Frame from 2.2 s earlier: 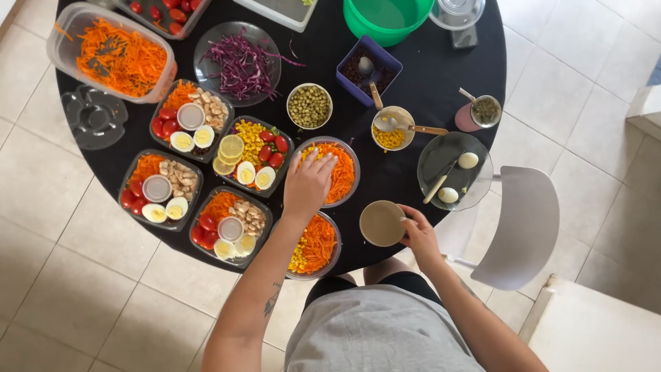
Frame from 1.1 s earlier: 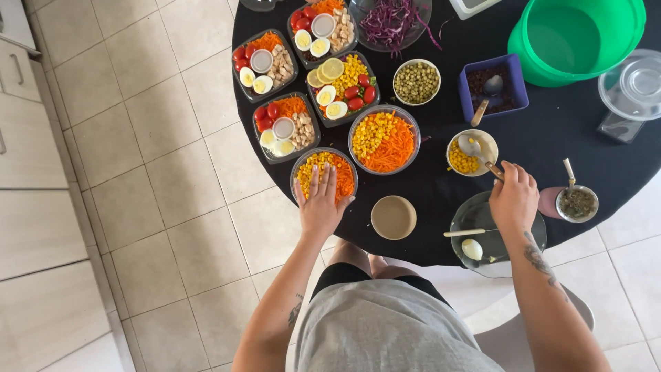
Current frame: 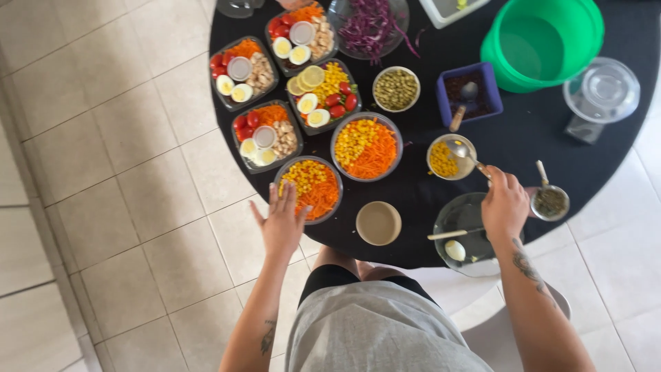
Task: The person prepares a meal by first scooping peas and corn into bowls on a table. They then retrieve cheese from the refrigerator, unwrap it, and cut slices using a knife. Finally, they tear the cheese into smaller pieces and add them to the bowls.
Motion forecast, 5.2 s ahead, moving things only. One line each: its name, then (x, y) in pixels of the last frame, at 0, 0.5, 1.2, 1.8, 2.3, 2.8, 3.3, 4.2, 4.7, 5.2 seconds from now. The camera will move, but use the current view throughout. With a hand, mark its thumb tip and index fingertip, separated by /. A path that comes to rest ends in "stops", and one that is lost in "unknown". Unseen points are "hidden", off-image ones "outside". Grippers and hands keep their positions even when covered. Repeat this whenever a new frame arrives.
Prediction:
metal spoon with wooden handle: (472, 159) (475, 165) (468, 180) (325, 177) (325, 168) (348, 166) (360, 170) (472, 181) (486, 181) (505, 183)
left hand: (311, 204)/(293, 186) (373, 209)/(376, 206) (322, 225)/(325, 220) (286, 204)/(286, 198) (306, 178)/(304, 173) (309, 170)/(307, 169) (315, 170)/(312, 168) (446, 176)/(464, 165) (438, 178)/(453, 161) (414, 128)/(420, 119)
right hand: (494, 185)/(489, 168) (493, 190)/(485, 169) (489, 195)/(482, 184) (345, 190)/(331, 179) (349, 188)/(329, 177) (370, 186)/(354, 173) (381, 190)/(368, 178) (486, 199)/(486, 187) (501, 200)/(498, 190) (522, 207)/(525, 194)

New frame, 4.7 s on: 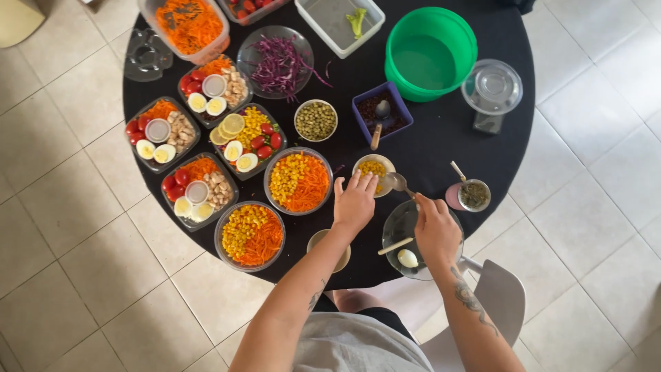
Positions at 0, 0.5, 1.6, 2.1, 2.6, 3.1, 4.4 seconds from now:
brown paper cup: (328, 251) (328, 251) (328, 251) (371, 287) (356, 280) (317, 282) (302, 277)
metal spoon with wooden handle: (408, 190) (423, 187) (363, 231) (410, 271) (389, 264) (356, 239) (351, 242)
white paper bowl of peas: (315, 121) (315, 121) (327, 116) (347, 237) (332, 233) stops
left hand: (367, 196)/(377, 177) (332, 155)/(335, 145) (335, 136)/(319, 87) (345, 263)/(349, 212) (338, 281)/(323, 254) (299, 271)/(306, 264) (336, 257)/(313, 221)
right hand: (421, 207)/(417, 197) (439, 209)/(439, 197) (354, 256)/(361, 259) (395, 303)/(403, 303) (377, 291)/(385, 290) (372, 252)/(367, 243) (357, 252)/(357, 242)

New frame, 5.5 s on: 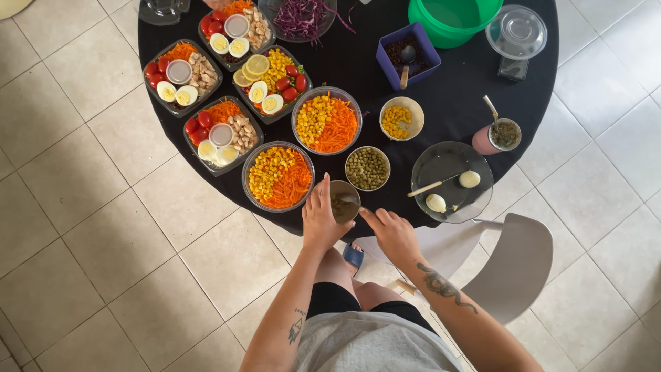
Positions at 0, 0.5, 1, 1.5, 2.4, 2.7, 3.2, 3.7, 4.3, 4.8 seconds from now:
brown paper cup: (341, 202) (347, 205) (348, 202) (344, 201) (348, 204) (349, 204) (346, 202) (344, 198) (343, 218) (313, 232)
metal spoon with wooden handle: (357, 206) (388, 176) (389, 180) (390, 177) (387, 177) (381, 181) (387, 181) (365, 201) (380, 172) (382, 179)
left hand: (352, 223)/(326, 175) (349, 227)/(350, 177) (353, 225)/(341, 175) (354, 225)/(330, 173) (351, 227)/(351, 176) (350, 228)/(353, 176) (353, 227)/(338, 173) (353, 220)/(330, 168) (353, 245)/(329, 186) (318, 267)/(302, 193)
right hand: (375, 223)/(364, 212) (394, 186)/(391, 180) (396, 187)/(395, 179) (397, 186)/(397, 177) (396, 186)/(391, 181) (385, 189)/(384, 182) (393, 188)/(393, 180) (376, 212)/(372, 202) (386, 193)/(383, 178) (333, 230)/(328, 207)

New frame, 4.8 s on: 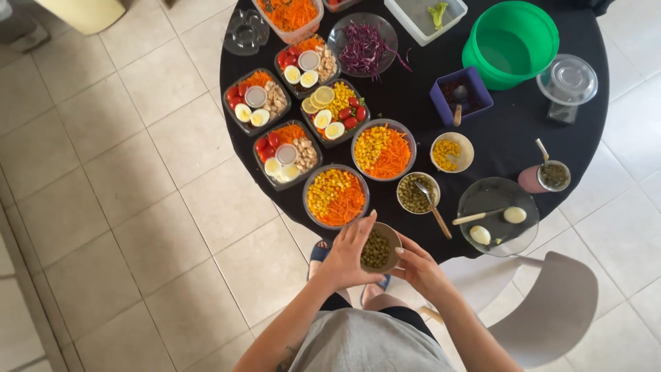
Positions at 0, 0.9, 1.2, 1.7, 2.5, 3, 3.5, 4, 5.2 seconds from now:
brown paper cup: (377, 248) (391, 249) (371, 207) (341, 192) (337, 190) (339, 180) (368, 213) (396, 233) (408, 236)
metal spoon with wooden handle: (433, 208) (433, 208) (433, 208) (433, 208) (433, 208) (433, 208) (433, 208) (433, 208) (447, 188)
white paper bowl of peas: (418, 193) (418, 193) (418, 193) (418, 193) (418, 193) (418, 193) (418, 193) (418, 193) (430, 187)
left hand: (383, 281)/(376, 212) (356, 172)/(356, 174) (322, 197)/(315, 203) (299, 189)/(299, 199) (291, 203)/(289, 208) (325, 225)/(321, 196) (333, 244)/(336, 208) (346, 235)/(351, 211) (431, 210)/(411, 177)
right hand: (396, 248)/(391, 227) (411, 265)/(413, 246) (381, 218)/(393, 196) (343, 193)/(354, 174) (330, 198)/(345, 178) (332, 191)/(345, 171) (375, 222)/(395, 208) (409, 244)/(417, 237) (466, 208)/(456, 193)

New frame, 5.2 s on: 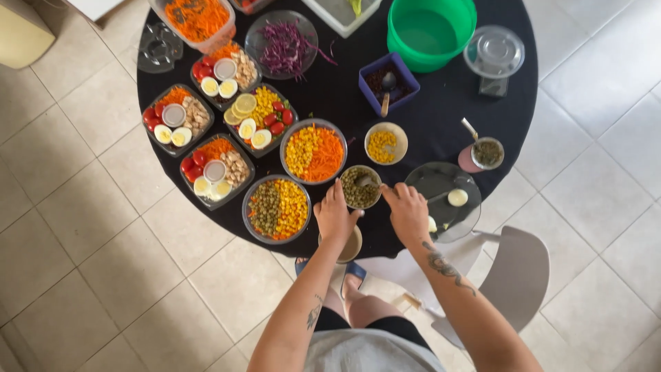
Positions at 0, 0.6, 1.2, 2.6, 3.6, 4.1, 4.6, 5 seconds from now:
brown paper cup: (344, 243) (344, 243) (341, 236) (345, 218) stops
metal spoon with wooden handle: (378, 185) (384, 195) (384, 192) (380, 195) (364, 209) (384, 190) (379, 197) (385, 196)
left hand: (361, 212)/(337, 181) (371, 206)/(343, 176) (350, 259)/(329, 213) (365, 220)/(345, 193) (353, 241)/(328, 193) (368, 231)/(348, 195) (367, 231)/(347, 194) (353, 245)/(333, 194)
right hand: (397, 204)/(384, 190) (395, 197)/(389, 194) (400, 198)/(392, 192) (391, 198)/(385, 192) (388, 225)/(373, 210) (398, 199)/(391, 192) (394, 200)/(385, 194) (400, 202)/(394, 195)

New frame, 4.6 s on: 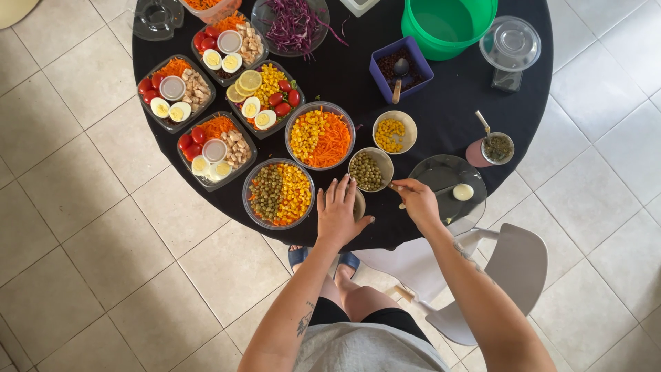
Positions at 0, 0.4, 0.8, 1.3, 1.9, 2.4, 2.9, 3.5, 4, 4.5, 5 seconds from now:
brown paper cup: (350, 206) (347, 205) (346, 204) (347, 210) (350, 199) (393, 183) (358, 152) (317, 119) (306, 103) (300, 113) (341, 126)
metal spoon with wooden handle: (386, 185) (394, 184) (369, 204) (392, 174) (385, 171) (385, 171) (385, 171) (385, 171) (385, 171) (385, 171) hidden
left hand: (373, 219)/(354, 180) (358, 233)/(340, 179) (355, 229)/(333, 178) (356, 234)/(335, 184) (361, 231)/(342, 159) (346, 119)/(343, 126) (294, 104)/(294, 97) (257, 119)/(252, 107) (241, 125)/(237, 111) (254, 128)/(260, 121) (295, 156)/(298, 128)
right hand: (402, 189)/(393, 183) (409, 191)/(403, 184) (386, 216)/(375, 206) (414, 203)/(400, 181) (374, 203)/(369, 184) (408, 196)/(414, 180) (371, 167)/(383, 152) (312, 118)/(333, 99) (298, 102)/(320, 83) (284, 124)/(297, 98) (335, 137)/(362, 114)

